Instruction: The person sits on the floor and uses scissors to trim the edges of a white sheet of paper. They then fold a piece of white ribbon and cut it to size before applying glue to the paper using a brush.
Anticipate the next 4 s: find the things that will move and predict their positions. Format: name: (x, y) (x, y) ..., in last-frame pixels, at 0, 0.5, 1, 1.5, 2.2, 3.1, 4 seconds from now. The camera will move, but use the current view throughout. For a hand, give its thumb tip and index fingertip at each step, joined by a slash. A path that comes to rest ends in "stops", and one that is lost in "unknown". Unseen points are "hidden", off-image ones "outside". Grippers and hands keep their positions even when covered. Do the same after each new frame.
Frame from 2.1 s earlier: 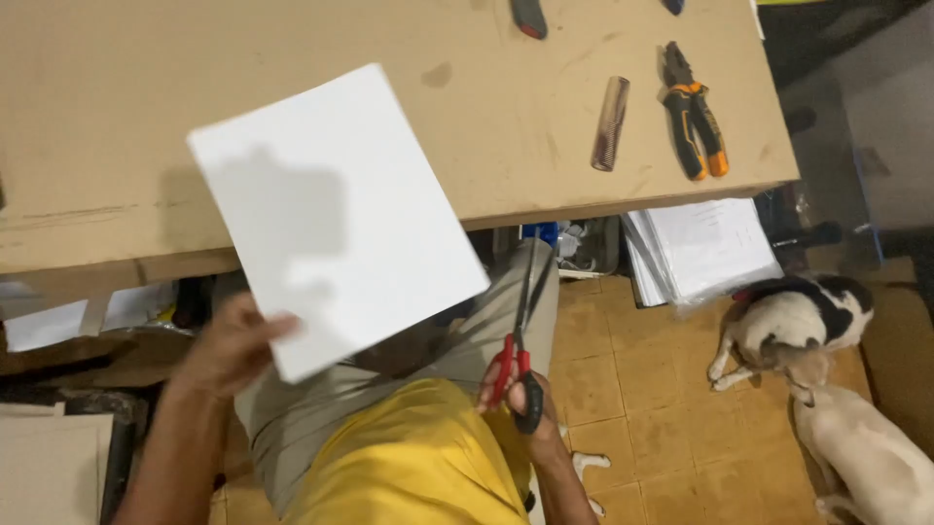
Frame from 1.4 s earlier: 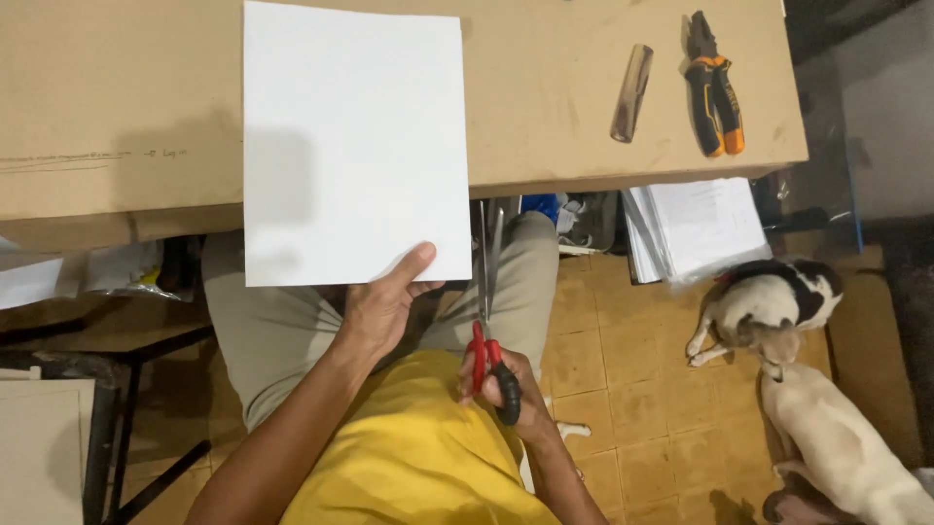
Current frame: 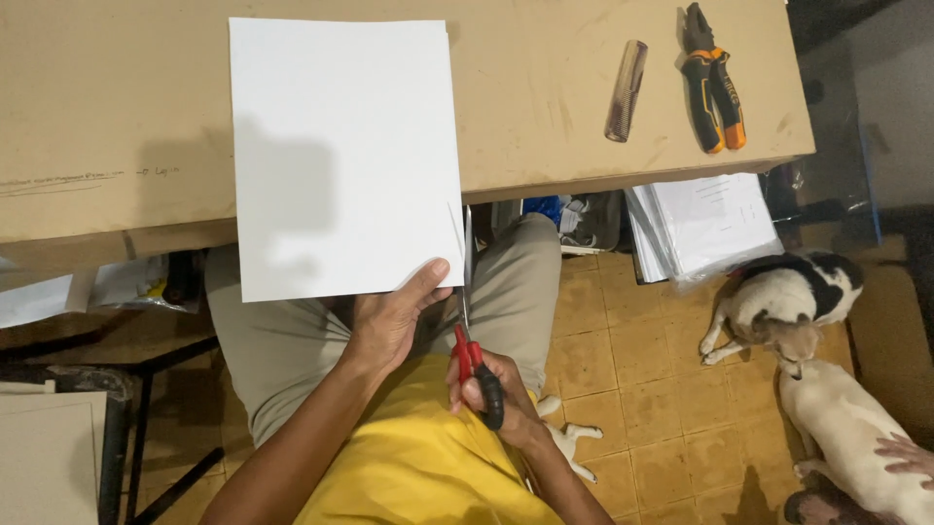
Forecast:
white paper stack: (347, 157) (349, 162) (350, 164) (356, 192) (355, 191) (366, 253) (368, 284)
red and black scissors: (467, 330) (467, 333) (468, 339) (475, 334) (475, 339) (482, 344) (484, 335)
left hand: (443, 265)/(429, 249) (446, 266)/(429, 249) (408, 272)/(406, 290) (403, 286)/(398, 277) (404, 286)/(399, 292) (408, 347)/(400, 322) (404, 383)/(378, 341)
right hand: (466, 386)/(448, 386) (462, 387)/(459, 393) (459, 388)/(462, 399) (469, 389)/(458, 392) (462, 387)/(470, 403) (461, 389)/(452, 386) (463, 371)/(470, 386)

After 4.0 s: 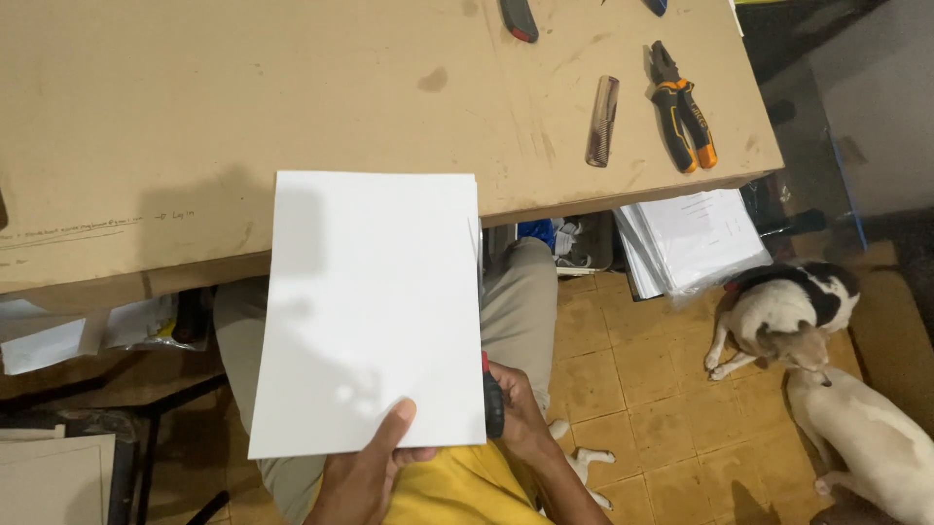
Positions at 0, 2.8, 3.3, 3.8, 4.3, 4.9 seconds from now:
white paper stack: (372, 311) hidden hidden (336, 333) (284, 174) (325, 182)
red and black scissors: (485, 354) (478, 348) (485, 343) (506, 331) (510, 333) (477, 344)
right hand: (466, 391)/(474, 405) (452, 386)/(461, 412) (460, 385)/(463, 405) (480, 366)/(479, 383) (489, 371)/(485, 387) (473, 396)/(457, 393)

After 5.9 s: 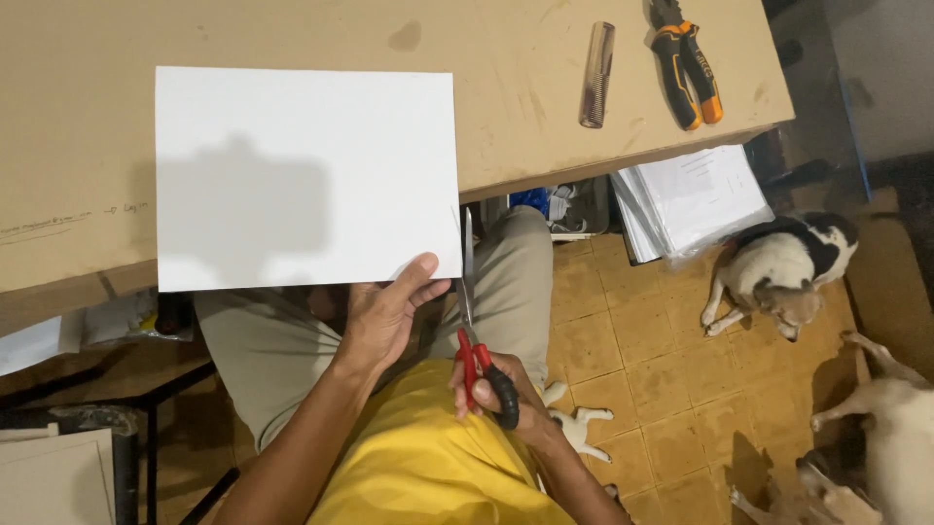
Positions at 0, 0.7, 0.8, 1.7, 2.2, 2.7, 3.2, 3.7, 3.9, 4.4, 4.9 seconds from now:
white paper stack: (308, 178) (310, 182) (311, 183) (312, 186) (313, 189) (330, 237) (327, 236) (336, 278) (335, 276) (334, 283) (332, 301)
red and black scissors: (470, 330) (466, 330) (466, 329) (466, 335) (472, 339) (479, 341) (483, 344) (488, 340) (488, 339) (487, 345) (483, 337)
left hand: (431, 260)/(419, 252) (434, 265)/(410, 232) (436, 266)/(407, 232) (437, 268)/(410, 241) (385, 261)/(380, 278) (401, 310)/(387, 304) (397, 310)/(387, 314) (404, 348)/(391, 324) (406, 347)/(408, 341) (403, 356)/(413, 360) (394, 375)/(383, 348)
right hand: (474, 386)/(452, 385) (464, 382)/(444, 383) (463, 382)/(445, 382) (451, 385)/(460, 398) (463, 386)/(459, 393) (463, 383)/(465, 399) (470, 391)/(465, 400) (462, 380)/(452, 374) (460, 383)/(451, 372) (464, 392)/(454, 384) (452, 387)/(451, 383)

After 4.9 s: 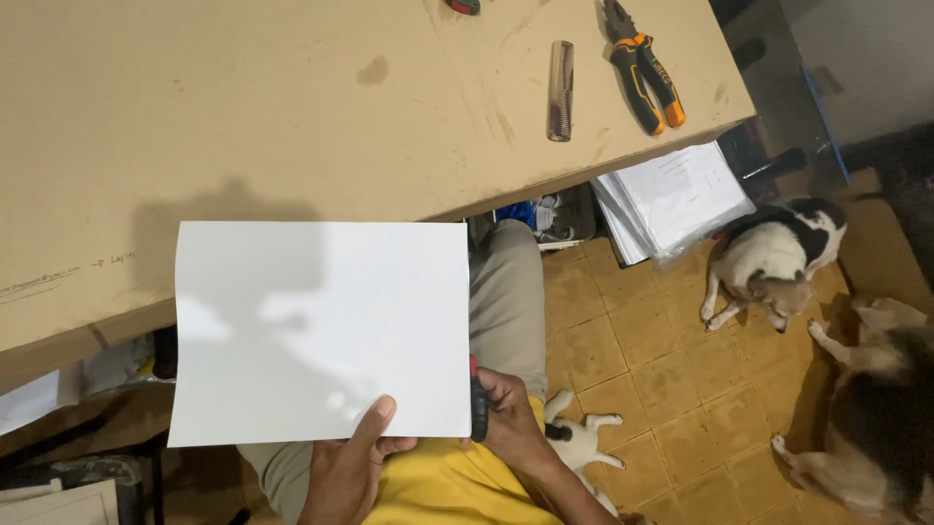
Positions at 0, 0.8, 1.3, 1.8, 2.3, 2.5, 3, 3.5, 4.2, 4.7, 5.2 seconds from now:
white paper stack: (323, 331) (282, 268) (243, 203) (270, 119) (253, 119) (253, 119) (253, 119) (258, 119) (232, 112) (245, 114) (245, 114)
red and black scissors: (473, 354) (498, 328) (555, 242) (533, 72) (524, 49) (518, 45) (496, 46) stops
left hand: (388, 400)/(376, 374) (315, 351)/(317, 325) (175, 299)/(156, 240) (156, 56)/outside (244, 263)/(250, 243) (219, 277)/(222, 256) (224, 271)/(218, 261) (221, 274)/(216, 264) (174, 247)/(146, 244) unknown
right hand: (447, 407)/(445, 403) (476, 371)/(480, 387) (531, 297)/(547, 283) (508, 138)/(531, 112) (517, 104)/(556, 70) (524, 94)/(551, 78) (405, 135)/(403, 116) (349, 194)/(347, 199) (369, 16)/outside outside outside

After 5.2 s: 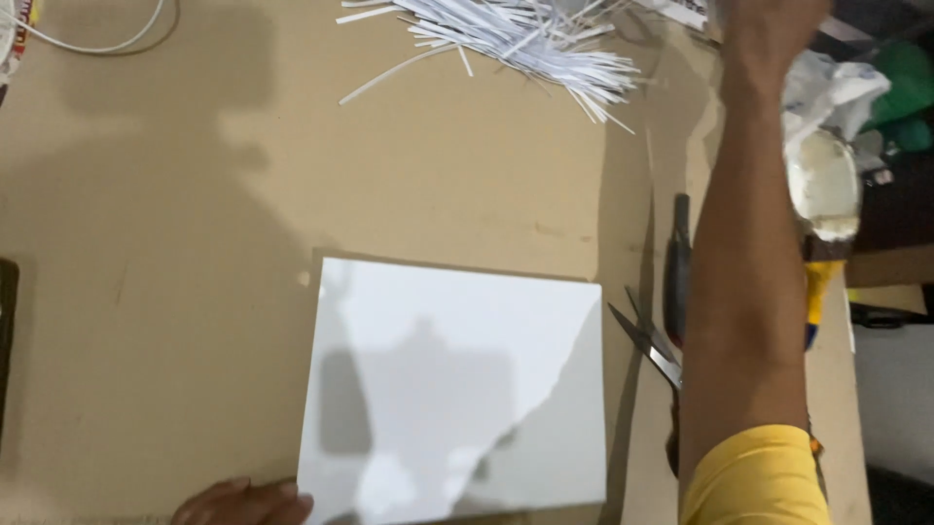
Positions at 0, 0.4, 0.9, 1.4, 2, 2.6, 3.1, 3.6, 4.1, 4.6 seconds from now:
white paper stack: (455, 394) (455, 394) (455, 394) (455, 394) (455, 394) (455, 394) (455, 394) (455, 394) (452, 395) (415, 435)
black smartphone: (6, 343) (6, 343) (6, 343) outside (788, 512) (841, 405) stops
right hand: outside/(697, 10) outside outside outside outside outside outside outside outside outside

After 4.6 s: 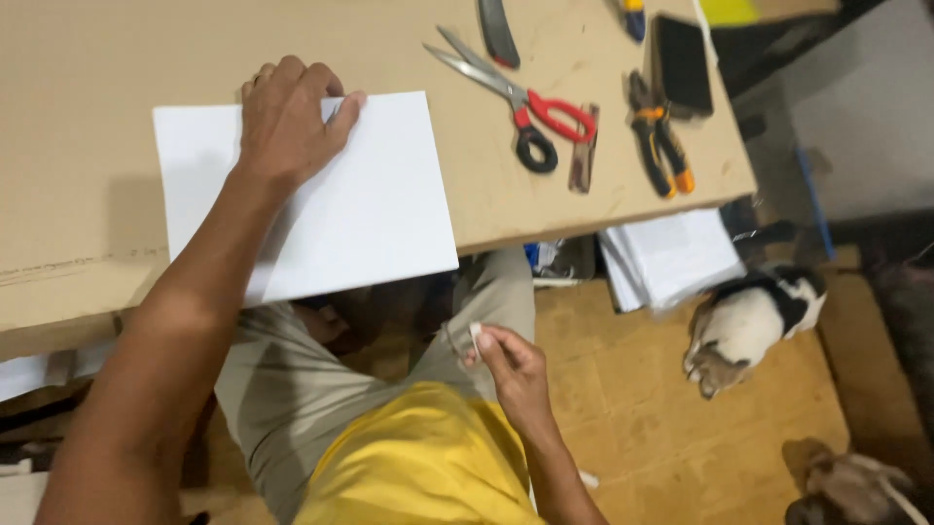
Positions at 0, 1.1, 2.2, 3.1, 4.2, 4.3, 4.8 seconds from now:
white paper stack: (305, 195) (305, 200) (249, 202) outside (299, 200) stops
white ribbon piece: (476, 335) (451, 266) (525, 277) (458, 312) (459, 271) stops
left hand: (352, 94)/(328, 89) (434, 271)/(444, 258) (297, 240)/(300, 204) outside (433, 261)/(441, 250) (431, 265)/(440, 253) (450, 268)/(451, 258)
right hand: (482, 336)/(471, 331) (455, 275)/(444, 272) (523, 272)/(518, 265) (444, 321)/(437, 315) (467, 277)/(457, 269) (464, 273)/(453, 266) (459, 269)/(450, 256)

